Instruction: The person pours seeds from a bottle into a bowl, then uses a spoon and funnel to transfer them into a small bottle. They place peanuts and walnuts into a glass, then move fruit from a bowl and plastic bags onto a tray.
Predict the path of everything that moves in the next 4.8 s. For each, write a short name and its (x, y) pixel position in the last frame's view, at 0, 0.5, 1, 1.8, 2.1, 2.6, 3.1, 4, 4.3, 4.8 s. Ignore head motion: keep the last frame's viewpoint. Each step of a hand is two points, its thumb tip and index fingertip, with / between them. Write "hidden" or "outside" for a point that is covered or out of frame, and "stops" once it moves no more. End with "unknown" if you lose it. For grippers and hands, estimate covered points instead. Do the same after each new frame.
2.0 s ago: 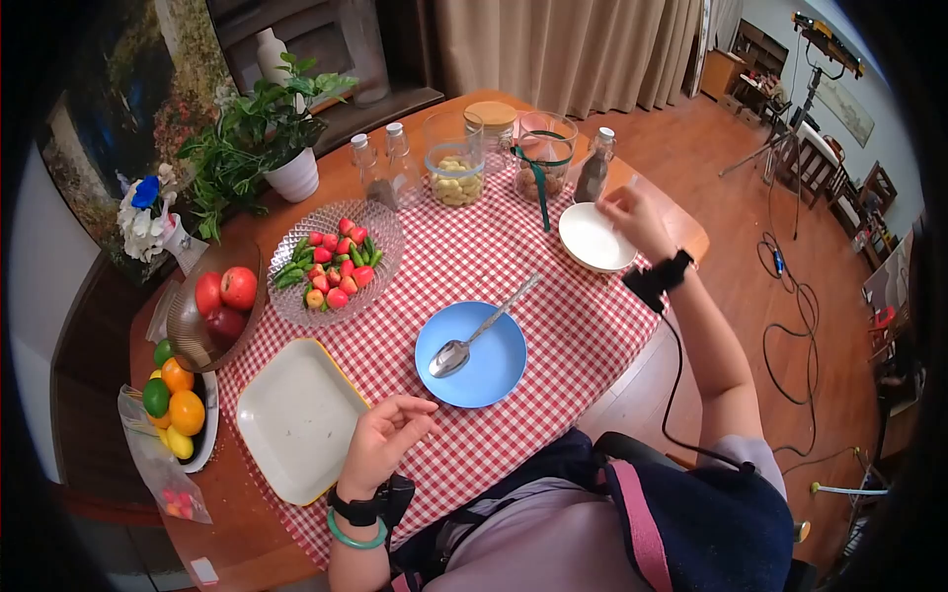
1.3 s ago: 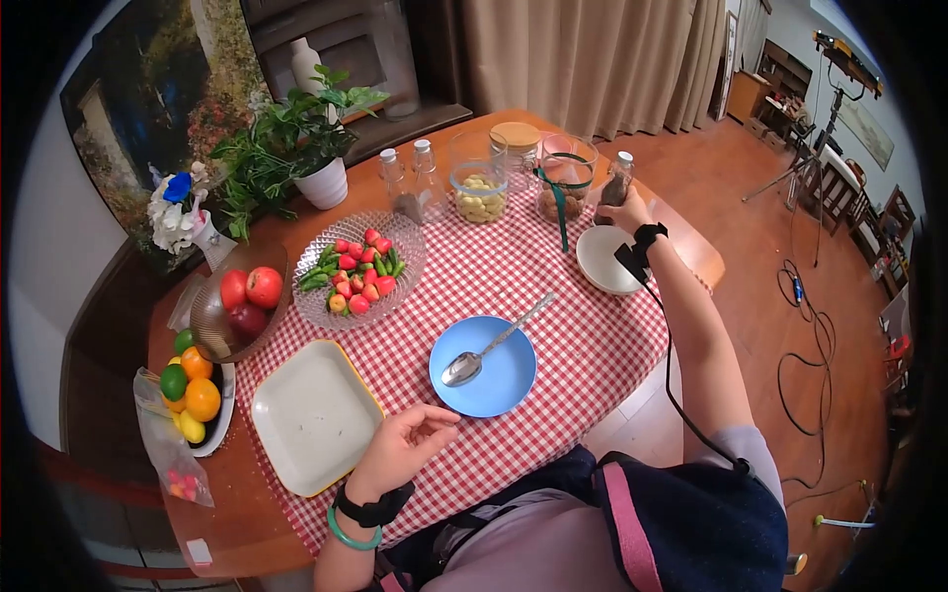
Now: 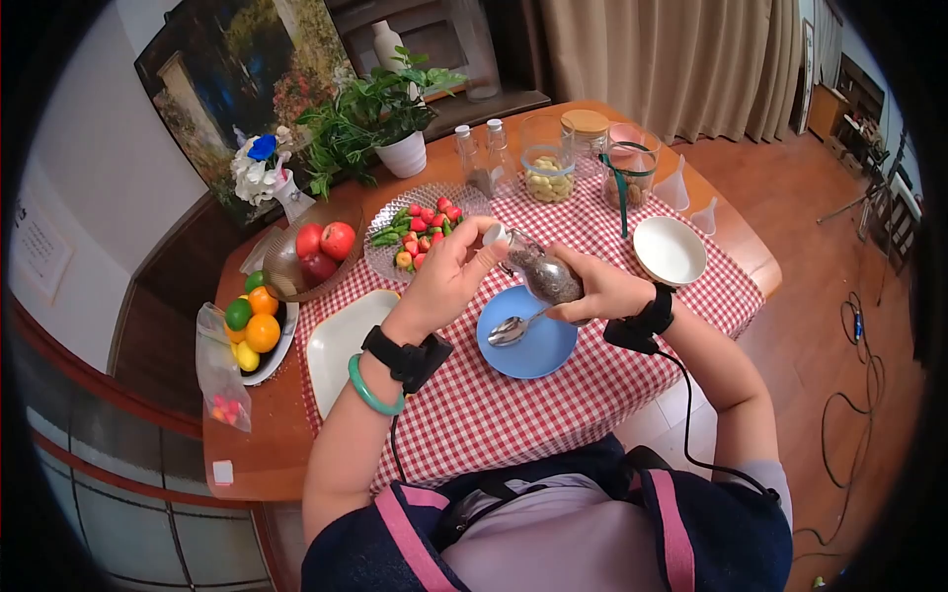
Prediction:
clear glass swing-top bottle: (544, 272) (546, 283) (543, 282) (537, 286) (529, 301) (527, 320) (528, 335) (568, 314) (577, 323) (579, 327)
left hand: (504, 244)/(506, 239) (507, 274)/(504, 248) (495, 275)/(497, 246) (492, 281)/(492, 252) (501, 321)/(509, 283) (505, 308)/(500, 315) (505, 322)/(492, 342) (520, 320)/(531, 289) (523, 307)/(537, 276) (523, 320)/(538, 294)
right hand: (551, 317)/(536, 275) (562, 323)/(544, 282) (561, 324)/(542, 282) (554, 326)/(539, 280) (551, 333)/(537, 286) (548, 347)/(527, 302) (549, 362)/(530, 319) (586, 352)/(575, 306) (599, 350)/(588, 306) (605, 347)/(596, 310)

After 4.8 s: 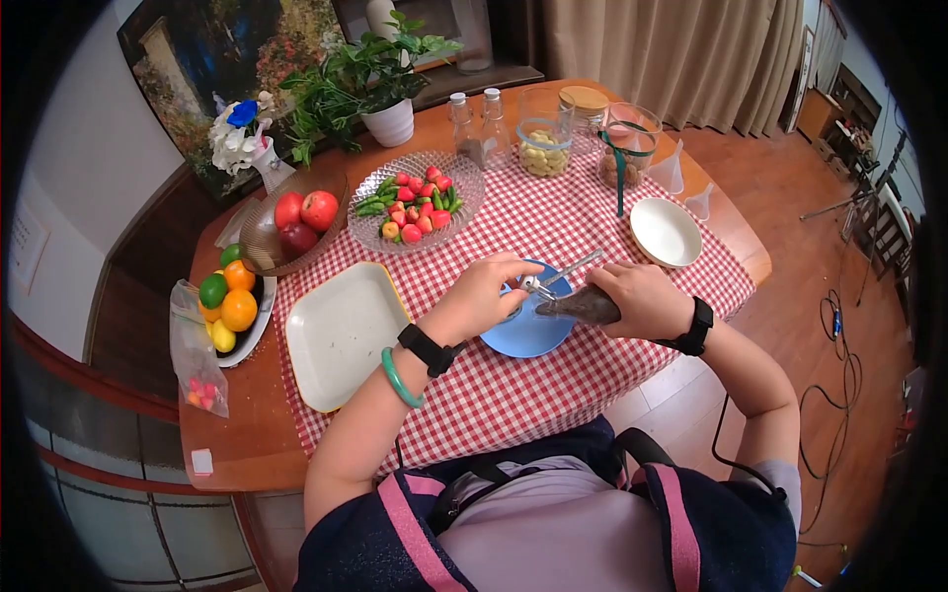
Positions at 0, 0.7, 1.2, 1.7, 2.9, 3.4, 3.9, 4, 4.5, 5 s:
clear glass swing-top bottle: (582, 305) (574, 292) (569, 286) (566, 278) (552, 279) (550, 281) (553, 246) (553, 250) (553, 249) (665, 134)
left hand: (523, 296)/(539, 269) (508, 299)/(514, 277) (505, 300)/(512, 278) (501, 302)/(508, 281) (500, 300)/(508, 280) (499, 303)/(507, 280) (477, 259)/(478, 234) (474, 259)/(477, 235) (492, 255)/(493, 215) (426, 244)/(420, 210)
right hand: (606, 327)/(599, 288) (605, 296)/(587, 270) (597, 279)/(585, 263) (597, 267)/(577, 247) (578, 255)/(568, 248) (576, 257)/(567, 249) (580, 276)/(564, 218) (577, 280)/(563, 224) (571, 283)/(561, 227) (651, 161)/(663, 130)

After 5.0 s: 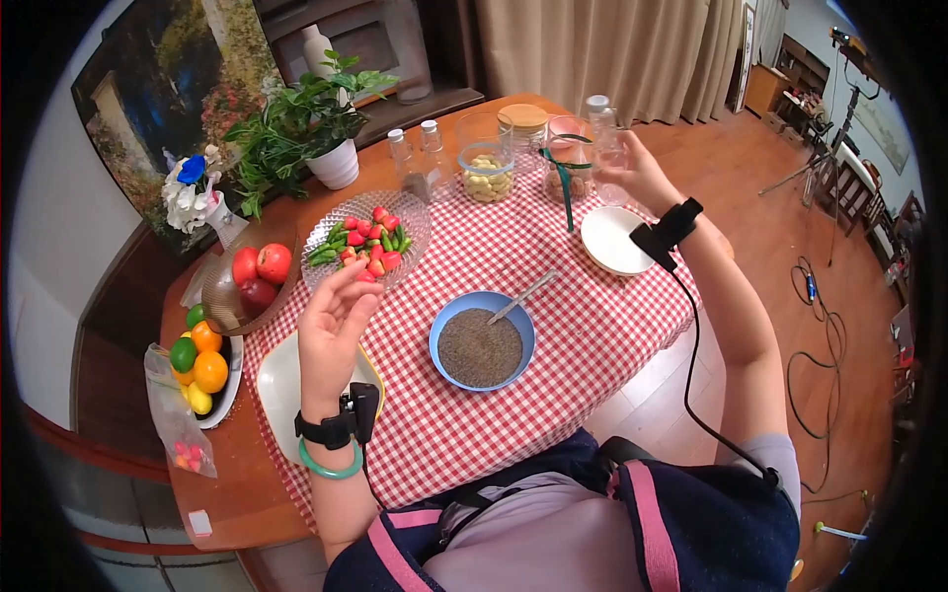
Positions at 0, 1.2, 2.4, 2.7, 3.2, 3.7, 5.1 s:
clear glass swing-top bottle: (606, 144) (618, 174) stops
small white bowl: (616, 240) (616, 241) (598, 254) (601, 256) (582, 242) (586, 246) (598, 244)
left hand: (372, 298)/(363, 264) (386, 322)/(383, 301) (426, 338)/(424, 316) (430, 341)/(429, 320) (431, 343)/(429, 322) (436, 345)/(432, 324) (440, 349)/(433, 327)
right hand: (594, 174)/(604, 139) (636, 216)/(642, 212) (638, 252)/(636, 251) (644, 252)/(644, 252) (624, 241)/(624, 239) (623, 246)/(622, 244) (632, 239)/(631, 238)

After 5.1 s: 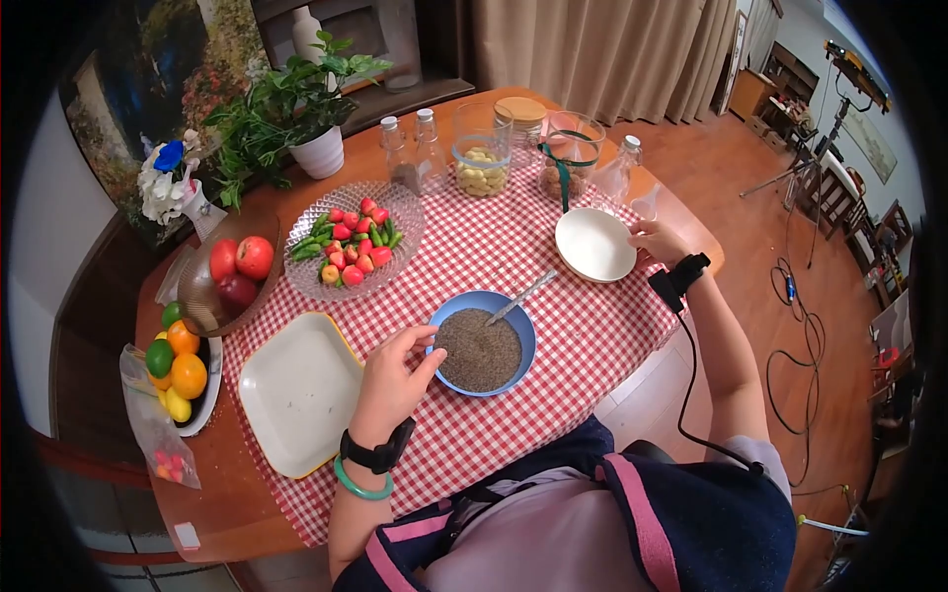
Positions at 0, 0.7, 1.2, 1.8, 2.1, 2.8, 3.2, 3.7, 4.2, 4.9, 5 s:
clear glass swing-top bottle: (616, 173) (616, 173) (616, 173) (616, 173) (616, 173) (614, 175) (614, 175) (555, 173) (484, 234) (478, 241) (476, 242)
right hand: (629, 240)/(627, 238) (617, 221)/(618, 220) (540, 272)/(523, 287) (550, 255)/(533, 281) (539, 262)/(525, 282) (625, 143)/(641, 121) (620, 155)/(630, 142) (569, 132)/(572, 114) (478, 202)/(478, 176) (486, 177)/(484, 190) (485, 182)/(480, 192)

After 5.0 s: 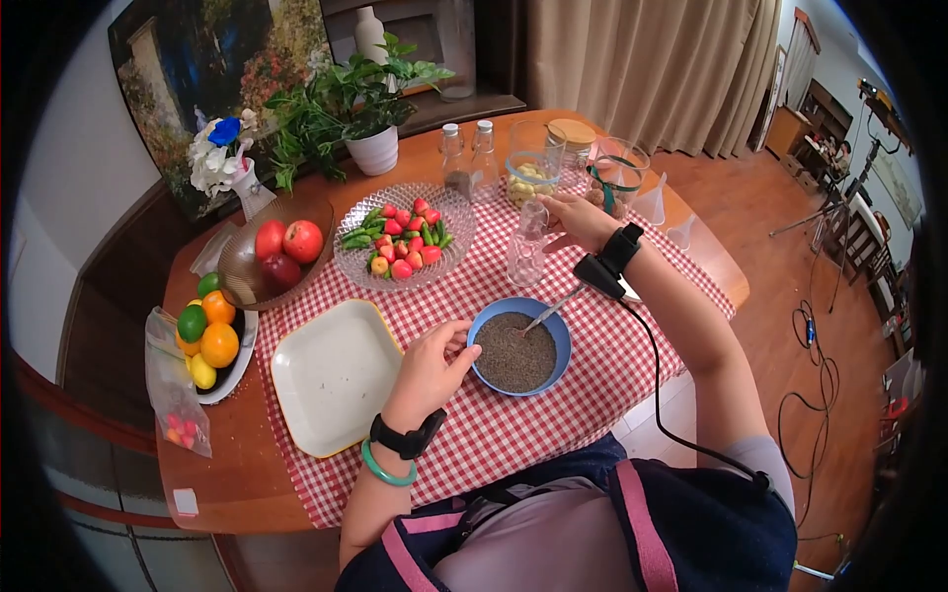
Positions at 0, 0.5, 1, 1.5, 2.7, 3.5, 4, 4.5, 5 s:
clear glass swing-top bottle: (526, 250) (523, 251) (527, 250) (527, 250) (522, 246) (615, 238) (580, 226) (577, 227) (536, 226)
small white bowl: (630, 292) (630, 292) (630, 292) (630, 292) (630, 292) (630, 268) (592, 249) (587, 249) (551, 243)
right hand: (539, 196)/(532, 205) (534, 217)/(523, 219) (603, 199)/(607, 205) (650, 234)/(658, 235) (513, 235)/(518, 222) (612, 221)/(617, 220) (584, 207)/(587, 206) (581, 209)/(584, 208) (543, 205)/(542, 201)

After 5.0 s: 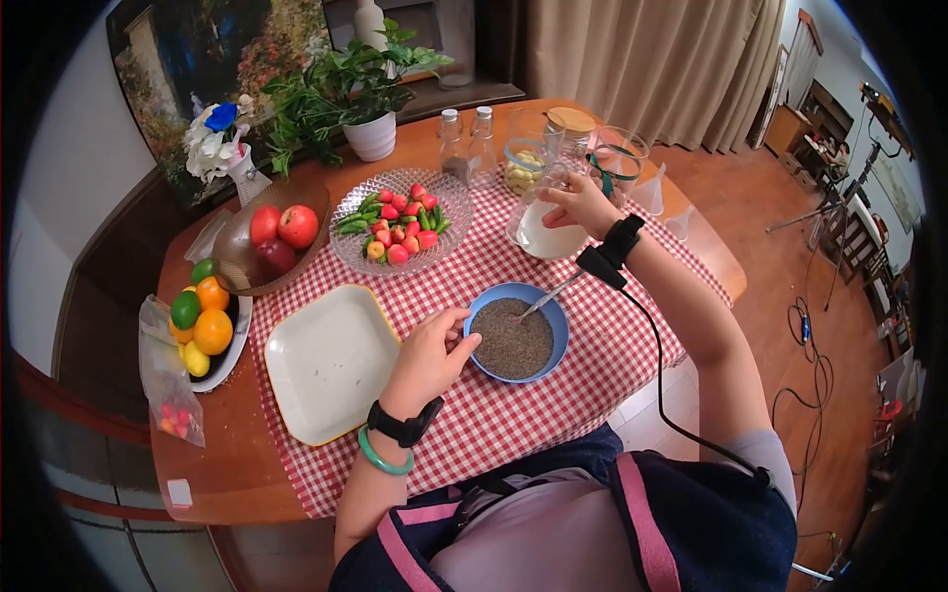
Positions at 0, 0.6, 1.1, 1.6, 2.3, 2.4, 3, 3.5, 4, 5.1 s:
clear glass swing-top bottle: (535, 212) (585, 216) (571, 214) (538, 229) (526, 231) (523, 226) stops
small white bowl: (550, 228) (566, 231) (551, 229) (520, 237) stops
metal spoon: (545, 299) (545, 299) (545, 299) (545, 299) (545, 299) (545, 299) (545, 299) (554, 298) (558, 286) (563, 290)
right hand: (542, 191)/(540, 187) (583, 205)/(588, 197) (570, 201)/(571, 196) (532, 216)/(530, 205) (519, 221)/(523, 204) (516, 216)/(519, 201) (535, 208)/(544, 176) (587, 267)/(594, 277) (588, 249)/(569, 272) (593, 256)/(577, 269)

